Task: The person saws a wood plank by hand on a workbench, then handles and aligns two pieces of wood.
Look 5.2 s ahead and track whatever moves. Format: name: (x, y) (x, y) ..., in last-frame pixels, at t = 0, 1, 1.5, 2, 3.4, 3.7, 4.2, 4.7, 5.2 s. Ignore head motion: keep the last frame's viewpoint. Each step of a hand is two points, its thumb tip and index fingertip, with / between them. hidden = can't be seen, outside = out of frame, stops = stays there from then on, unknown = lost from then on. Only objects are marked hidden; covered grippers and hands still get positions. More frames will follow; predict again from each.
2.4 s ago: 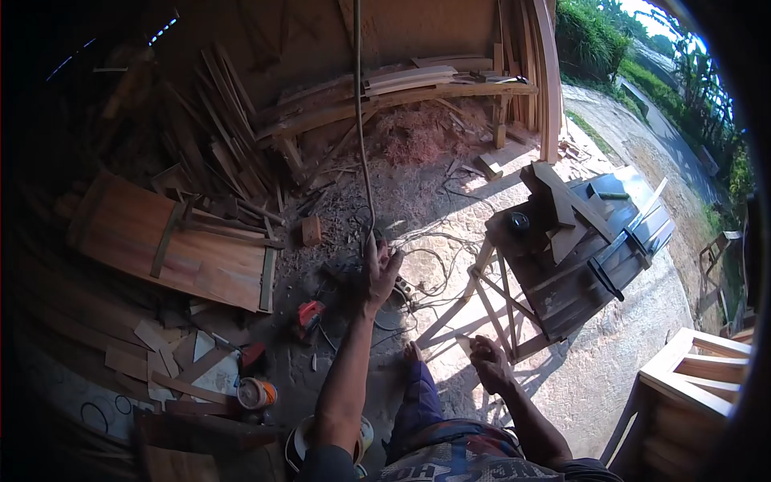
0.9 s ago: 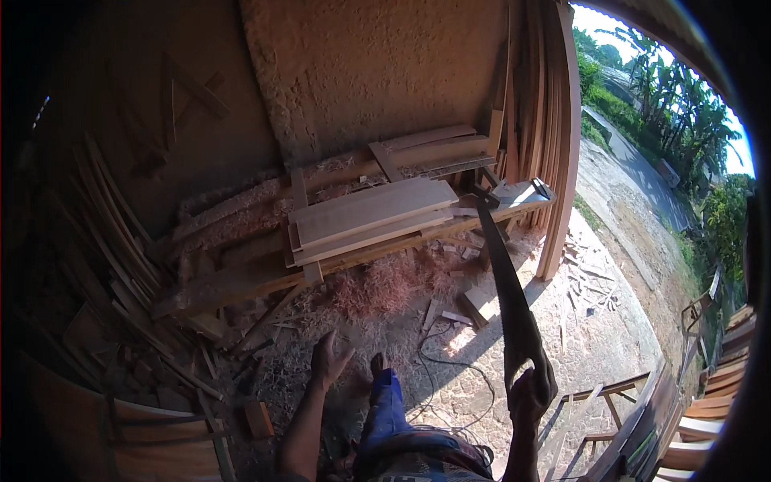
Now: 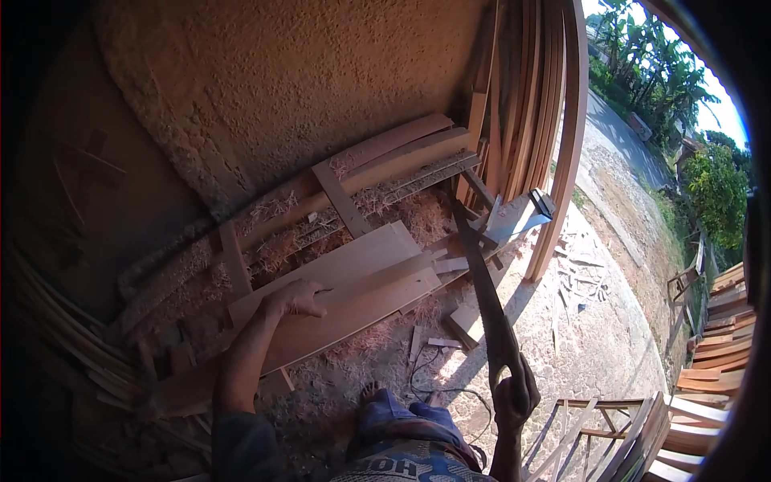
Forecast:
hand saw: (489, 304) (450, 277) (447, 276) (453, 281) (450, 266) (439, 242) (448, 236) (482, 235) (465, 250)
left hand: (323, 317)/(328, 284) (400, 261)/(381, 232) (392, 233)/(384, 242) (379, 245)/(377, 238) (377, 257)/(374, 245) (387, 252)/(382, 243) (391, 245)/(381, 240) (341, 293)/(329, 238) (337, 274)/(325, 237)
right hand: (507, 377)/(519, 354) (480, 341)/(493, 316) (476, 341)/(484, 317) (478, 337)/(488, 312) (470, 312)/(472, 285) (452, 282)/(455, 257) (470, 289)/(473, 264) (512, 304)/(523, 279) (498, 314)/(507, 290)

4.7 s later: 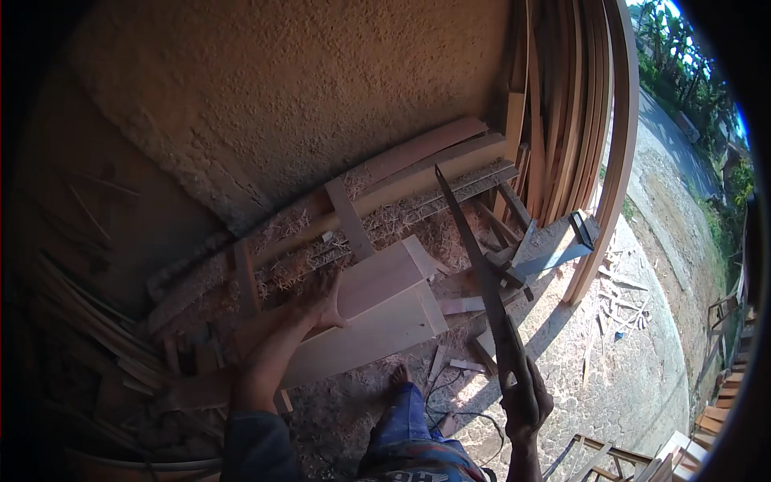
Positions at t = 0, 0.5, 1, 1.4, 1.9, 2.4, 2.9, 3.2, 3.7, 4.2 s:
hand saw: (490, 295) (467, 311) (485, 363) (488, 372) (490, 375) (484, 366) (480, 361) (504, 412) (528, 320) (628, 284)
wide wooden plank with tenon ends: (331, 301) (327, 298) (333, 318) (337, 323) (338, 323) (342, 324) (342, 319) (337, 323) (331, 314) (326, 310)
left hand: (345, 326)/(336, 268) (340, 308)/(333, 265) (356, 339)/(353, 312) (367, 334)/(360, 301) (361, 329)/(356, 298) (361, 332)/(360, 300) (360, 330)/(362, 298) (357, 332)/(356, 301) (356, 320)/(357, 293) (421, 263)/(424, 245)
right hand: (508, 385)/(529, 357) (491, 392)/(508, 365) (505, 432)/(522, 402) (513, 433)/(522, 408) (509, 436)/(524, 407) (507, 425)/(512, 396) (493, 412)/(504, 383) (513, 453)/(526, 428) (551, 443)/(559, 404) (567, 373)/(588, 347)

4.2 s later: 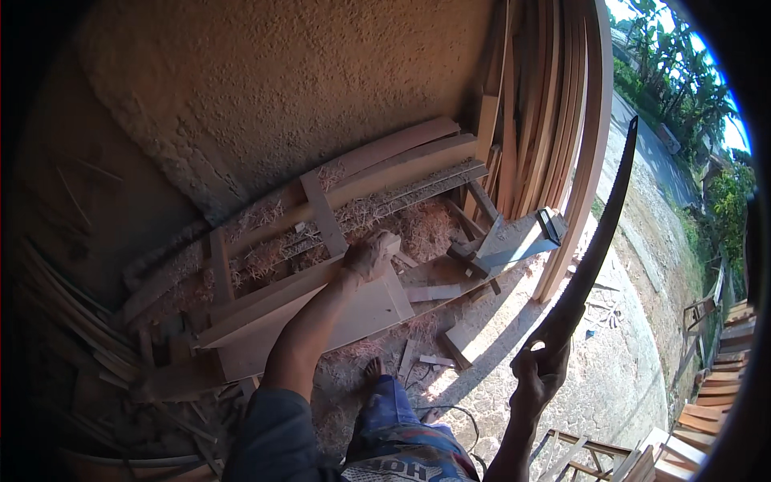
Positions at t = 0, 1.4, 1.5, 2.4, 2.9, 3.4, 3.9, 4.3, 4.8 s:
hand saw: (588, 268) (471, 216) (494, 220) (456, 313) (452, 322) (439, 340) (441, 365) (438, 377) (437, 379)
wide wooden plank with tenon ends: (296, 295) (310, 305) (307, 304) (283, 283) (308, 304) (304, 306) (293, 304) (302, 308) (304, 309)
left hand: (388, 253)/(391, 235) (353, 310)/(361, 272) (350, 311)/(355, 276) (213, 284)/(227, 276) (310, 341)/(290, 336) (345, 329)/(349, 279) (346, 305)/(347, 277) (354, 321)/(356, 290) (356, 320)/(358, 287)
right hand: (530, 352)/(550, 328) (426, 306)/(429, 309) (428, 313)/(434, 311) (446, 367)/(466, 332) (443, 395)/(469, 344) (455, 406)/(462, 386) (447, 430)/(467, 406) (448, 435)/(465, 412) (449, 438)/(458, 413)

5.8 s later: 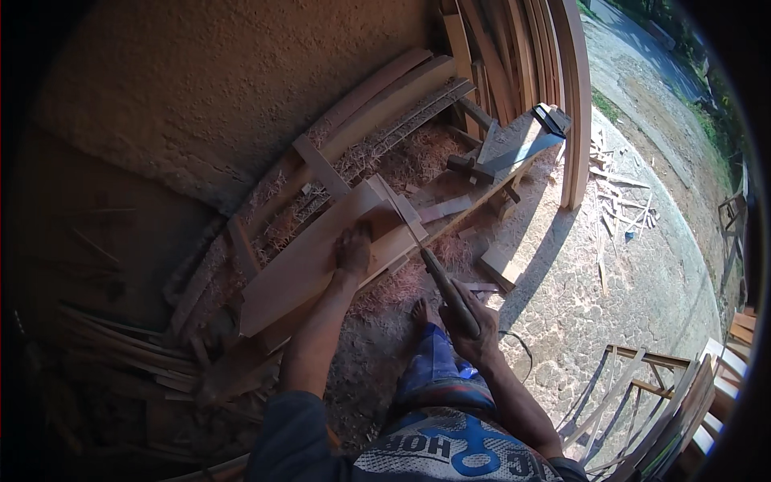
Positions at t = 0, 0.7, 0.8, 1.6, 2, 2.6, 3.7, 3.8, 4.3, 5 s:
hand saw: (426, 255) (437, 268) (438, 269) (430, 252) (424, 236) (410, 216) (424, 230) (425, 235) (433, 243) (395, 196)
left hand: (369, 256)/(366, 225) (377, 242)/(373, 221) (379, 243)/(374, 222) (377, 247)/(373, 214) (377, 247)/(373, 216) (372, 238)/(368, 211) (370, 205)/(364, 196) stops
right hand: (443, 312)/(453, 282) (459, 343)/(471, 308) (461, 341)/(472, 307) (459, 326)/(466, 292) (447, 308)/(455, 273) (442, 291)/(450, 258) (452, 292)/(461, 263) (455, 295)/(463, 266) (460, 303)/(466, 272) (419, 243)/(425, 214)

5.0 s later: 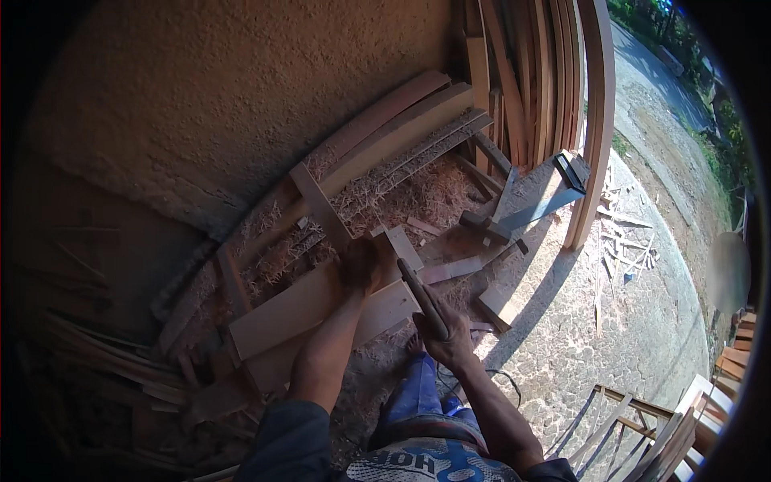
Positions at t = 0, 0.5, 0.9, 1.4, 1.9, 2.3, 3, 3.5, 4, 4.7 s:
hand saw: (405, 268) (414, 268) (480, 255) (450, 258) (432, 305) (425, 307) (441, 327) (433, 318) (466, 172) (430, 119)
left hand: (372, 250)/(365, 242) (372, 244)/(367, 243) (408, 219)/(400, 229) (396, 220)/(392, 213) (377, 245)/(375, 240) (378, 253)/(371, 237) (388, 290)/(363, 236) (387, 295)/(360, 253) (403, 299)/(387, 243) (400, 277)/(390, 248)
right hand: (427, 322)/(436, 291) (441, 339)/(453, 305) (486, 354)/(509, 322) (457, 340)/(481, 308) (449, 372)/(462, 339) (442, 368)/(454, 335) (462, 385)/(469, 357) (470, 384)/(474, 359) (482, 288)/(506, 233) (422, 195)/(422, 199)

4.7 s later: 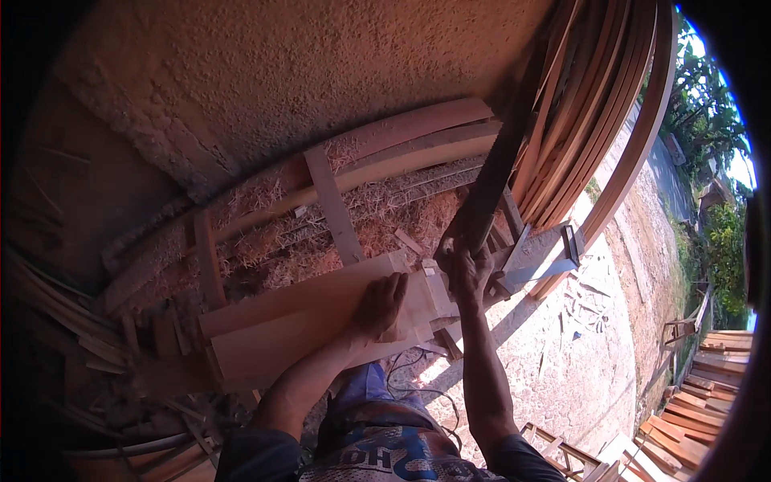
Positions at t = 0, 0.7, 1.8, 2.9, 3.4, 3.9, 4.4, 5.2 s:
hand saw: (496, 169) (524, 240) (391, 255) (457, 349) (445, 390) (462, 392) (459, 426) (463, 437)
wide wooden plank with tenon ends: (307, 307) (306, 321) (171, 331) (161, 328) stops
wide wooden plank with tenon ends: (337, 355) (337, 355) (337, 355) (298, 325) (309, 333) (300, 338) (300, 334) (310, 343)
left hand: (404, 305)/(404, 275) (433, 261)/(416, 227) (190, 352)/(161, 332) (304, 376)/(311, 340) (329, 352)/(337, 333) (293, 337)/(309, 305) (368, 321)/(371, 299) (359, 329)/(368, 299)
right hand: (462, 239)/(458, 241) (476, 338)/(481, 323) (382, 399)/(387, 374) (392, 438)/(421, 417) (411, 457)/(442, 426) (453, 473)/(469, 464) (461, 477)/(474, 465) (466, 481)/(480, 462)

